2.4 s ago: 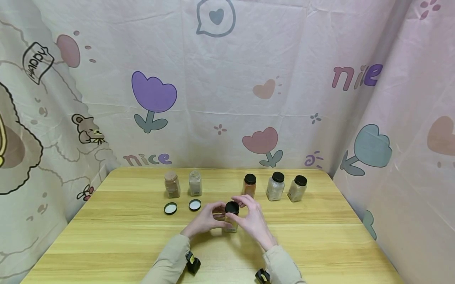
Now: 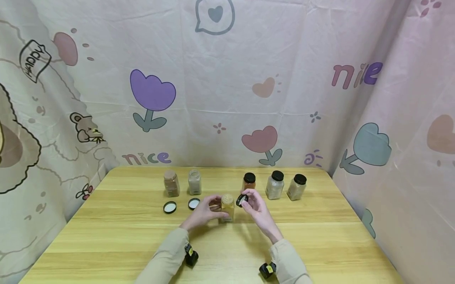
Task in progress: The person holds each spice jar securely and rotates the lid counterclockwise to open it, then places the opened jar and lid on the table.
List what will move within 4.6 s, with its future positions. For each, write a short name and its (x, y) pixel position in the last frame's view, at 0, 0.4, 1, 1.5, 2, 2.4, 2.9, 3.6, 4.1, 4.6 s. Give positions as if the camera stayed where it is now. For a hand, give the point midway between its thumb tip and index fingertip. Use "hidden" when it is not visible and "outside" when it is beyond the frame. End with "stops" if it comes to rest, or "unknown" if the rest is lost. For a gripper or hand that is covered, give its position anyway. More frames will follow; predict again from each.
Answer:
yellow spice jar: (227, 209) (223, 199) (222, 188) (222, 184) stops
black jar lid: (242, 200) (238, 205) (232, 210) (229, 209) (225, 207) (221, 205) stops
left hand: (223, 210) (218, 197) (217, 187) (215, 183) (214, 181) (207, 180) (205, 182) (204, 184) stops
right hand: (237, 200) (234, 207) (230, 213) (225, 212) (220, 209) (217, 206) (215, 206) (241, 179) (246, 181) (242, 184)

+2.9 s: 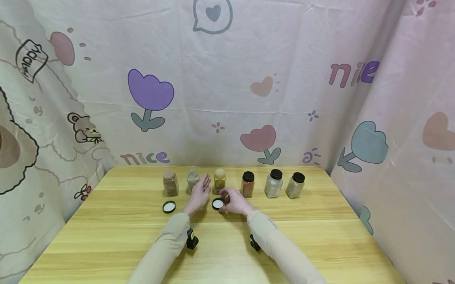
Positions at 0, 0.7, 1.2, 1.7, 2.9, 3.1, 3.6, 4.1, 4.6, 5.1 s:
red-brown spice jar: (247, 187) (247, 187) (247, 187) (248, 186) (241, 210) (239, 213) (235, 217) stops
black jar lid: (248, 177) (248, 177) (248, 177) (248, 176) (242, 198) (240, 201) (235, 205) stops
left hand: (204, 181) (204, 183) (203, 184) (205, 186) (221, 198) (226, 199) (233, 202) (235, 206) stops
right hand: (215, 205) (240, 178) (245, 180) (241, 183) (232, 209) (230, 214) (225, 217) stops

